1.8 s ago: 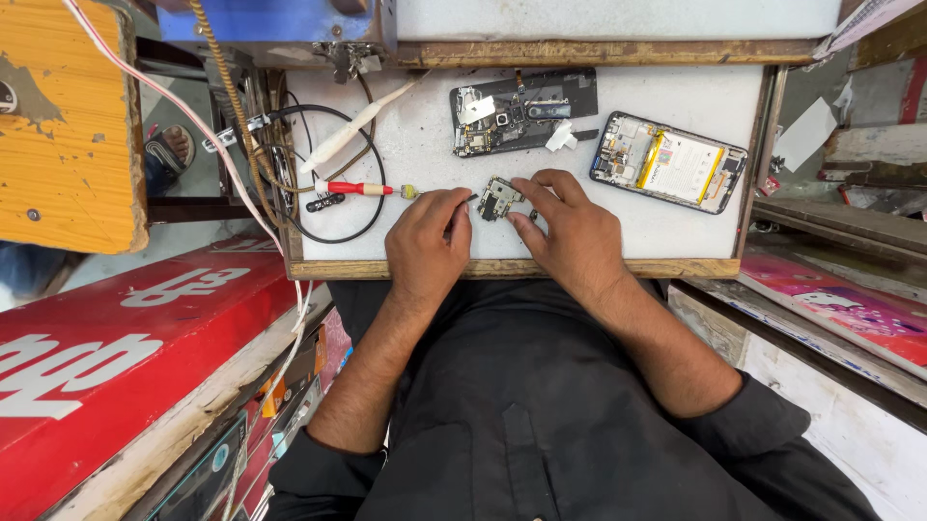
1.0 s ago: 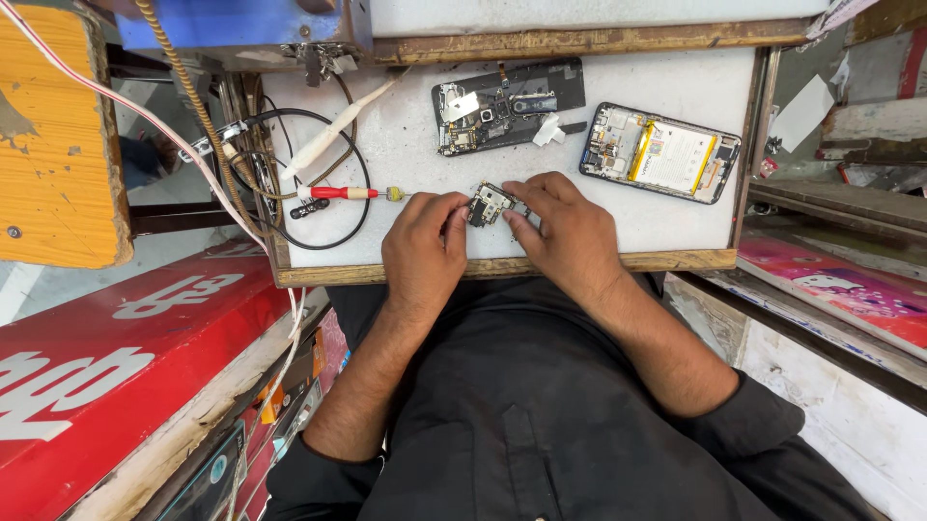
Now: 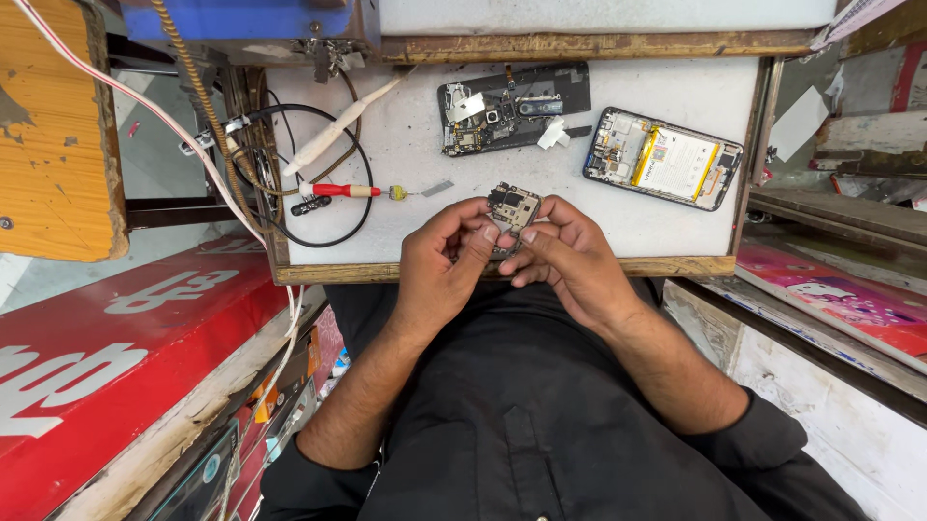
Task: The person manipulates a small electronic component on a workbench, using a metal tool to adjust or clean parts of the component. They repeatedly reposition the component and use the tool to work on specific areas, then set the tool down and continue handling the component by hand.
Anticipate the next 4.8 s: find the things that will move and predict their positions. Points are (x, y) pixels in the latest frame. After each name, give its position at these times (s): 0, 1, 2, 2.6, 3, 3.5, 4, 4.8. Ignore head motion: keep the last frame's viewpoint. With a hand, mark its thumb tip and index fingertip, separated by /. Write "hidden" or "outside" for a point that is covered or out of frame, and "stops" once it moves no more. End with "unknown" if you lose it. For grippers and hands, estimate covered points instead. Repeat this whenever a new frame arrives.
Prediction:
small phone circuit board: (510, 211) (513, 210) (518, 205) (518, 204) (522, 208) (514, 336) (515, 346) (520, 326)
left hand: (491, 233)/(492, 206) (447, 205)/(441, 196) (494, 227)/(503, 214) (492, 229)/(504, 214) (500, 240)/(509, 224) (507, 361)/(513, 349) (512, 372)/(516, 360) (520, 351)/(524, 341)
right hand: (532, 231)/(523, 226) (525, 232)/(528, 184) (526, 230)/(527, 196) (524, 229)/(526, 195) (529, 234)/(527, 201) (525, 352)/(520, 331) (525, 367)/(520, 346) (531, 345)/(526, 324)

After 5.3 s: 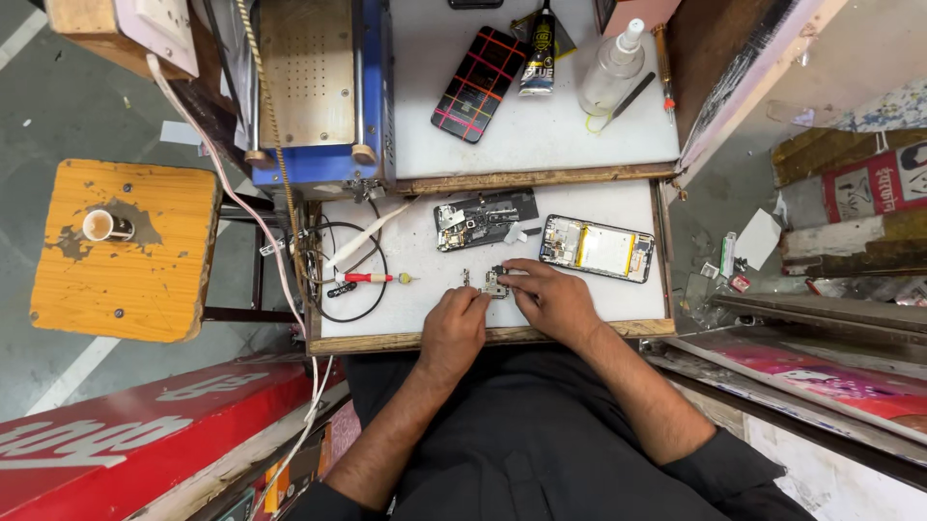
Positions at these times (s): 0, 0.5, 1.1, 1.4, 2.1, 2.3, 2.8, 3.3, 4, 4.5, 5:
small phone circuit board: (492, 284) (494, 269) (492, 267) (491, 268) (494, 248) (489, 256) (487, 256) (489, 259) stops
thin metal blade: hidden hidden hidden hidden (448, 281) (450, 278) (455, 262) (462, 264) hidden hidden hidden
left hand: (483, 306)/(489, 292) (485, 292)/(492, 278) (494, 290)/(498, 280) (444, 287)/(445, 278) (446, 286)/(446, 276) (454, 275)/(448, 271) (451, 266)/(449, 256) (457, 270)/(459, 257) (469, 264)/(472, 249) stops
right hand: (518, 290)/(505, 279) (519, 277)/(504, 266) (515, 276)/(501, 264) (504, 283)/(500, 248) (493, 261)/(489, 248) (487, 266)/(479, 262) (487, 268)/(480, 265) (489, 269)/(480, 266) (492, 268)/(482, 275) stops

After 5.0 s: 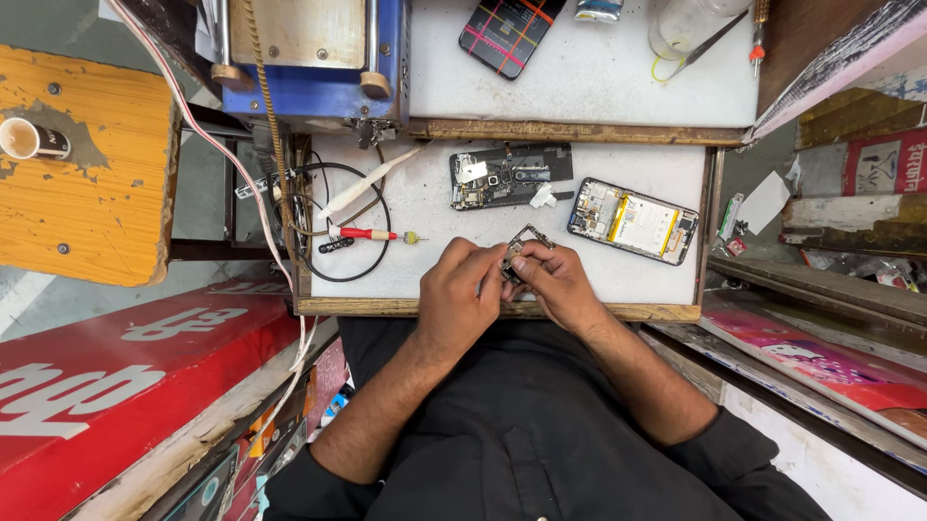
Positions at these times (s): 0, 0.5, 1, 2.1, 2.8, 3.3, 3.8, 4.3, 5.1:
thin metal blade: hidden hidden hidden hidden hidden (501, 255) (493, 261) stops
left hand: (495, 263)/(501, 246) (492, 267)/(496, 250) (484, 273)/(490, 259) (497, 256)/(502, 243) (497, 258)/(502, 244) (499, 259)/(504, 248) (459, 259)/(460, 250) (474, 274)/(483, 252) (492, 263)/(493, 253)

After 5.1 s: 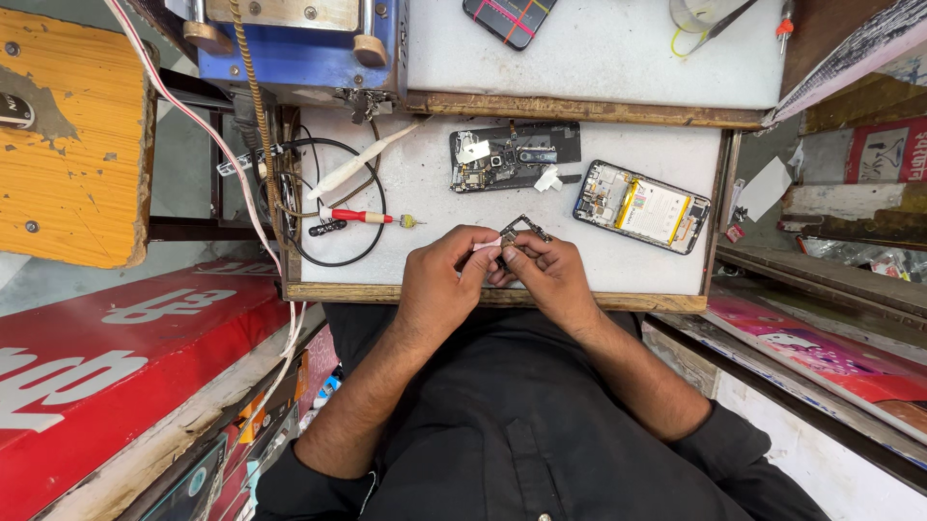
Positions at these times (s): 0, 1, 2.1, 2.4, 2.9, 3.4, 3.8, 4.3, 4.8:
thin metal blade: (488, 246) (499, 242) hidden hidden (451, 247) (491, 249) stops
left hand: (494, 248)/(495, 238) (494, 246)/(489, 236) (496, 241)/(489, 237) (495, 249)/(493, 243) (449, 252)/(445, 242) (493, 264)/(492, 234) (493, 256)/(488, 238) (489, 250)/(484, 244) (487, 249)/(482, 243)
right hand: (508, 251)/(493, 253) (509, 251)/(493, 252) (508, 254)/(493, 256) (514, 249)/(500, 251) (533, 244)/(517, 247) (531, 242)/(516, 242) (526, 241)/(511, 242) stops

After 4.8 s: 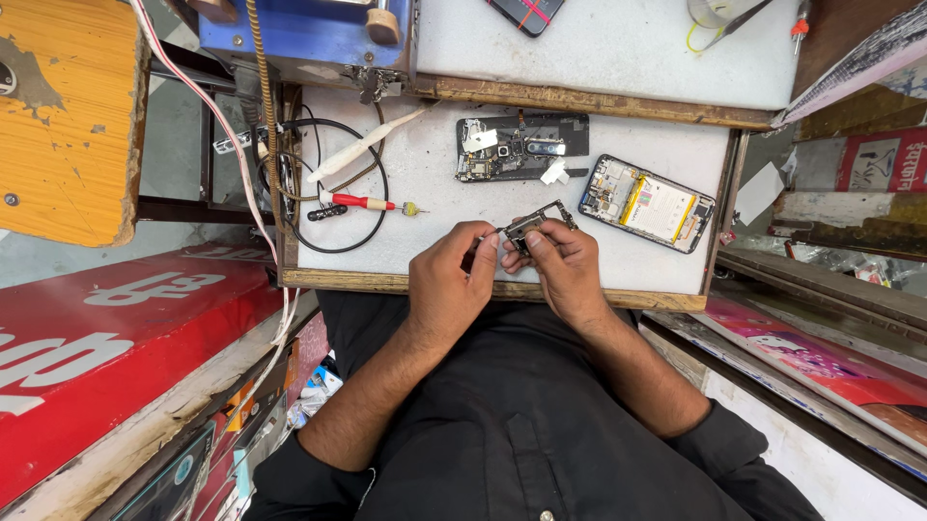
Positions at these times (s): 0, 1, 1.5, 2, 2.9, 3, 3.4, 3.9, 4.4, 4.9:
thin metal blade: (495, 232) (502, 251) (505, 254) (501, 263) (510, 242) (509, 241) (506, 238) (503, 235) hidden hidden
left hand: (495, 238)/(489, 232) (500, 238)/(498, 234) (500, 241)/(498, 236) (499, 253)/(499, 252) (503, 245)/(505, 230) (504, 246)/(506, 232) (502, 242)/(501, 228) (504, 244)/(498, 232) (496, 249)/(491, 228) (489, 243)/(487, 240)
right hand: (532, 237)/(513, 238) (534, 236)/(516, 234) (533, 237)/(516, 238) (530, 248)/(515, 251) (524, 247)/(506, 241) (523, 247)/(506, 241) (517, 248)/(501, 235) (519, 246)/(506, 227) stops

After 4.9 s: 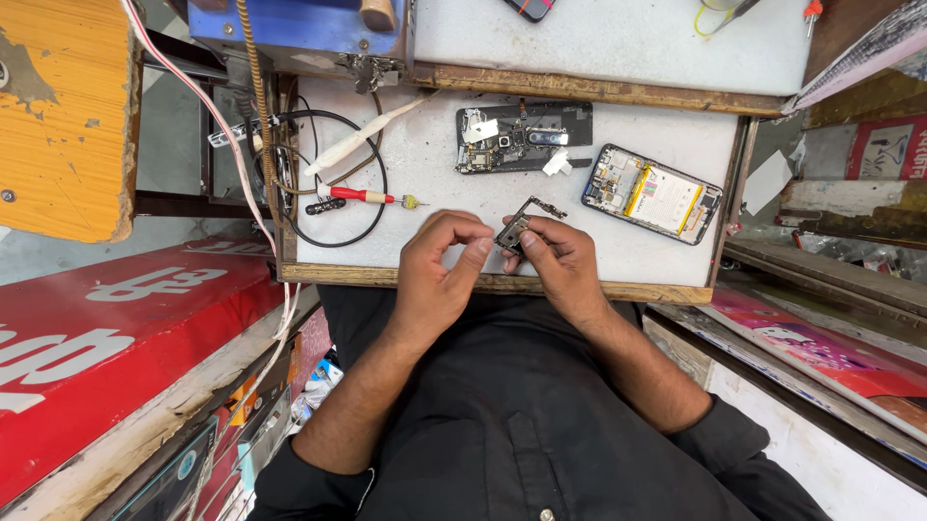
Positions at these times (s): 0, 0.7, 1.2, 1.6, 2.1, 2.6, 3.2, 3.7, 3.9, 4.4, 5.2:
small phone circuit board: (520, 230) (519, 225) (520, 229) (518, 227) (518, 227) (519, 231) (550, 242) (572, 255) (574, 252) (530, 226) (543, 247)
thin metal blade: hidden (509, 232) (511, 231) (511, 232) (509, 233) (489, 233) (483, 249) (497, 235) (503, 230) (519, 214) (518, 242)
left hand: (488, 238)/(486, 234) (502, 250)/(496, 255) (502, 243)/(502, 252) (503, 248)/(496, 256) (505, 248)/(504, 254) (479, 245)/(473, 243) (472, 257)/(467, 251) (492, 276)/(502, 253) (521, 279)/(527, 253) (505, 221)/(507, 207) (509, 250)/(514, 235)
right hand: (524, 236)/(506, 223) (519, 238)/(510, 213) (523, 238)/(505, 223) (519, 239)/(510, 216) (517, 239)/(507, 216) (520, 238)/(502, 230) (529, 258)/(533, 250) (557, 270)/(564, 264) (564, 272)/(564, 265) (526, 235)/(525, 241) (550, 249)/(538, 260)

